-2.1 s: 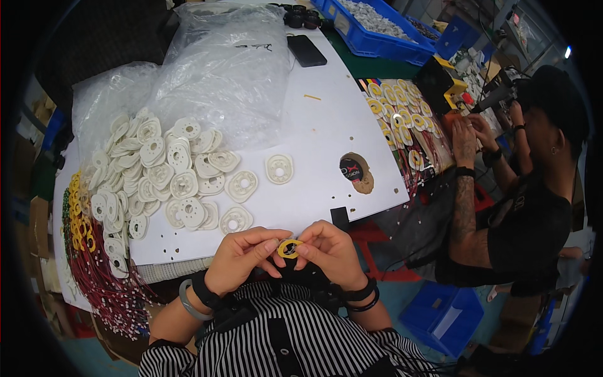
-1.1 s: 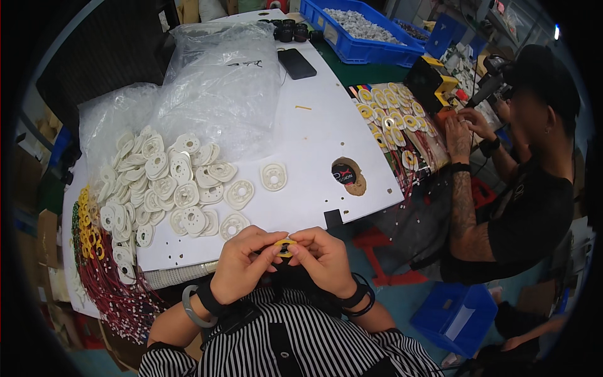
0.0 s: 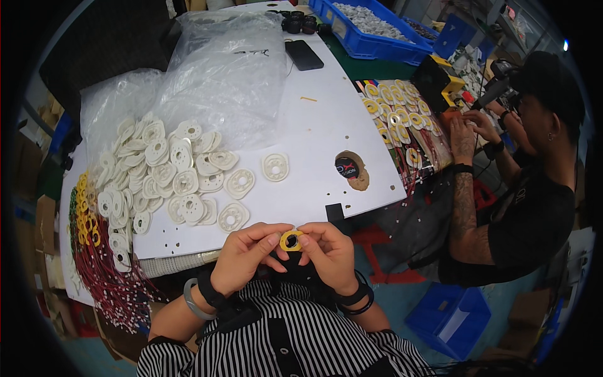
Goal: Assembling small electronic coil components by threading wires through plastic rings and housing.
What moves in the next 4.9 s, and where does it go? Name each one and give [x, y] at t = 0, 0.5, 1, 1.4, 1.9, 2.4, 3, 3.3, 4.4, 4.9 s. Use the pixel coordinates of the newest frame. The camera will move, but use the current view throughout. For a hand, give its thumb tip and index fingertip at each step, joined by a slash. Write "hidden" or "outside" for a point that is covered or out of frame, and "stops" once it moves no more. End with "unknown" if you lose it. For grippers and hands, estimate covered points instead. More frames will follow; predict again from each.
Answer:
yellow coil ring with red wires: [291, 240] [289, 242] [286, 241] [297, 234] [300, 229] [297, 202] [268, 228] [274, 236] [298, 230] [322, 186]
white plastic housing: [275, 167] [275, 167] [275, 167] [279, 164] [275, 186] [262, 208] [251, 228] [263, 232] [289, 232] [318, 186]
left hand: [276, 236]/[289, 228] [278, 241]/[287, 228] [280, 239]/[290, 229] [279, 177]/[274, 150] [256, 204]/[278, 184] [262, 225]/[265, 213] [226, 226]/[237, 216] [237, 229]/[249, 217] [268, 242]/[272, 229] [276, 225]/[271, 217]
right hand: [303, 239]/[299, 229] [296, 241]/[296, 231] [296, 242]/[291, 230] [311, 234]/[307, 225] [311, 228]/[308, 219] [286, 223]/[281, 214] [260, 232]/[259, 220] [266, 237]/[265, 227] [282, 244]/[286, 234] [289, 227]/[284, 218]

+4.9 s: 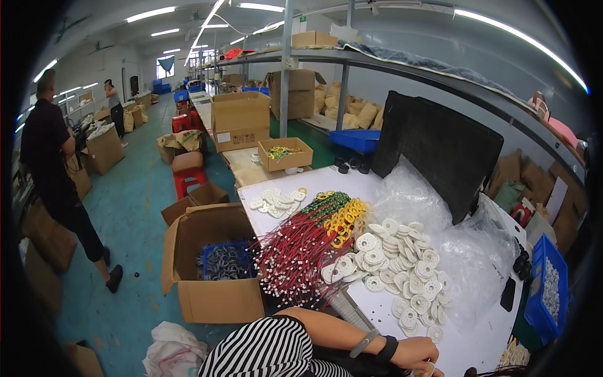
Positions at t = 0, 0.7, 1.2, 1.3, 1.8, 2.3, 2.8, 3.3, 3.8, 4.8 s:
yellow coil ring with red wires: [448, 373] [488, 363] outside outside stops
white plastic housing: [451, 371] [491, 362] outside stops
left hand: [427, 368]/[427, 363] [496, 362]/[494, 359] outside/[503, 376] outside/[499, 376] [512, 363]/[510, 361] [400, 321]/[398, 317] [344, 207]/[339, 199] [340, 213]/[333, 205] [402, 312]/[407, 305] [407, 347]/[422, 339]
right hand: [425, 375]/[426, 369] outside unknown

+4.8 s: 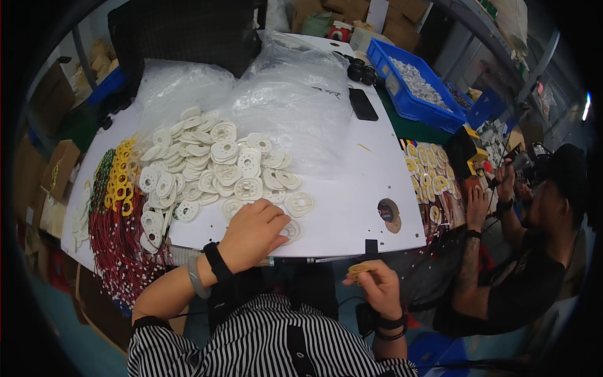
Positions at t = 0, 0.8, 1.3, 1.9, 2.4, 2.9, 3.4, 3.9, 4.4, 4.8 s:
white plastic housing: [288, 230] [319, 214] stops
yellow plastic ring: [357, 270] [343, 258] [338, 249] [323, 244] [319, 248] [319, 254] [323, 256] [322, 256] [315, 257] [320, 252]
yellow plastic ring: [359, 272] [350, 258] [342, 250] [339, 253] [336, 257] [336, 262] [338, 262] [338, 263] [333, 264] hidden
yellow plastic ring: [360, 274] [351, 260] [342, 252] [340, 255] [337, 259] [338, 264] [339, 263] [340, 264] [335, 265] hidden
left hand: [283, 241]/[289, 222] [283, 167]/[286, 160] [303, 181]/[304, 177] [309, 235]/[314, 233] [308, 240]/[314, 241] [310, 249]/[314, 247] [307, 242]/[321, 244] [308, 245]/[319, 245] [305, 254]/[305, 248] [312, 248]/[310, 243]
right hand: [361, 274]/[356, 268] [344, 265]/[339, 256] [341, 255]/[339, 243] [327, 249]/[333, 234] [324, 254]/[328, 239] [324, 259]/[325, 247] [327, 261]/[323, 248] [326, 261]/[324, 248] [319, 262]/[315, 248] [331, 255]/[324, 246]

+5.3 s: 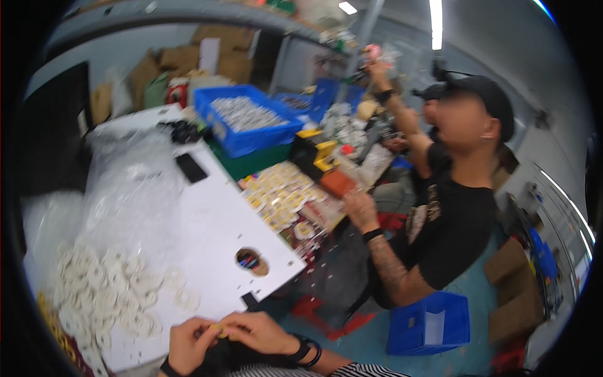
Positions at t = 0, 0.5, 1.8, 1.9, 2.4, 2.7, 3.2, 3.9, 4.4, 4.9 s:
white plastic housing: [187, 300] [194, 293] [220, 326] [220, 325] [231, 316] [259, 297] [281, 210] [282, 173] hidden hidden
yellow plastic ring: [221, 331] [240, 326] [225, 328] [224, 327] [233, 319] [258, 299] [280, 209] [282, 174] hidden hidden
yellow plastic ring: hidden hidden [239, 335] [239, 334] [257, 319] [268, 310] [341, 269] [318, 287] [260, 306] [233, 324]
yellow plastic ring: hidden hidden [250, 327] [249, 326] [287, 310] [307, 299] [336, 282] [321, 296] [274, 312] [250, 330]
left hand: [218, 334]/[216, 326] [194, 298]/[181, 288] [210, 321]/[221, 319] [212, 323]/[221, 319] [229, 320]/[228, 312] [263, 304]/[256, 293] [284, 212]/[279, 206] [288, 179]/[281, 171] [172, 283]/[169, 278] [172, 259]/[173, 249]
right hand: [229, 330]/[222, 325] [247, 324]/[242, 318] [232, 326]/[228, 319] [232, 326]/[228, 319] [243, 319]/[251, 313] [271, 304]/[277, 301] [341, 281]/[330, 280] [324, 293]/[317, 295] [273, 312]/[266, 305] [249, 330]/[241, 324]

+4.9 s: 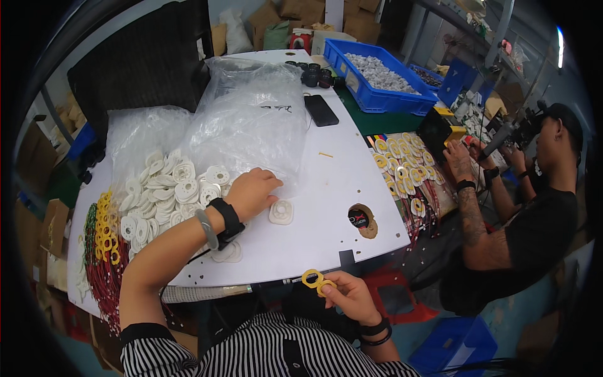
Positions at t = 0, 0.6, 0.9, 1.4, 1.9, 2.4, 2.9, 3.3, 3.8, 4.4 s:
yellow plastic ring: [312, 278] [319, 255] [314, 250] [296, 284] [304, 269] [317, 267] [315, 268] [315, 269] [320, 269] [322, 270]
yellow plastic ring: [326, 288] [328, 271] [326, 265] [315, 290] [315, 276] [333, 274] [332, 277] [332, 279] [335, 275] [341, 274]
left hand: [273, 195]/[277, 186] [287, 220]/[289, 215] [305, 244]/[312, 236] [305, 275]/[315, 268] [302, 267]/[303, 263] [305, 262]/[310, 262] [305, 261]/[310, 260] [311, 268]/[310, 263] [317, 268]/[316, 264] [292, 242]/[294, 230]
right hand: [325, 289]/[320, 280] [325, 271]/[324, 263] [323, 265]/[326, 251] [314, 291]/[306, 284] [318, 279]/[311, 272] [333, 275]/[329, 260] [330, 277]/[328, 265] [327, 276]/[323, 264] [329, 274]/[324, 261] [332, 272]/[328, 262]

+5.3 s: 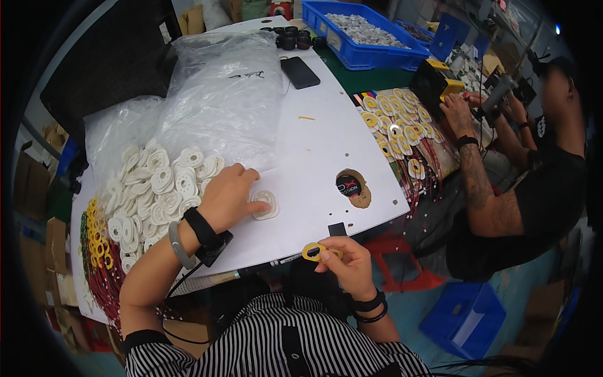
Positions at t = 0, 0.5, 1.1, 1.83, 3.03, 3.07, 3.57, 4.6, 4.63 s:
white plastic housing: [264, 205] [286, 220] [295, 241] [338, 226] [362, 106] stops
yellow plastic ring: [314, 252] [300, 246] [298, 244] hidden [362, 105] stops
yellow plastic ring: [332, 255] [318, 250] [320, 250] [334, 240] [391, 233] [390, 232] [348, 252] [301, 260] [301, 260]
left hand: [260, 208]/[254, 180] [283, 218]/[290, 206] [291, 244]/[299, 227] [334, 235]/[330, 224] [355, 107]/[350, 97] [354, 103]/[348, 93] [251, 195]/[251, 182] [245, 176]/[243, 163] [245, 176]/[243, 163]
right hand: [324, 253]/[320, 242] [313, 251]/[308, 236] [308, 250]/[308, 235] [346, 246]/[340, 242] [398, 235]/[389, 233] [396, 235]/[387, 234] [355, 246]/[348, 244] [309, 259]/[304, 255] [309, 259]/[304, 255]

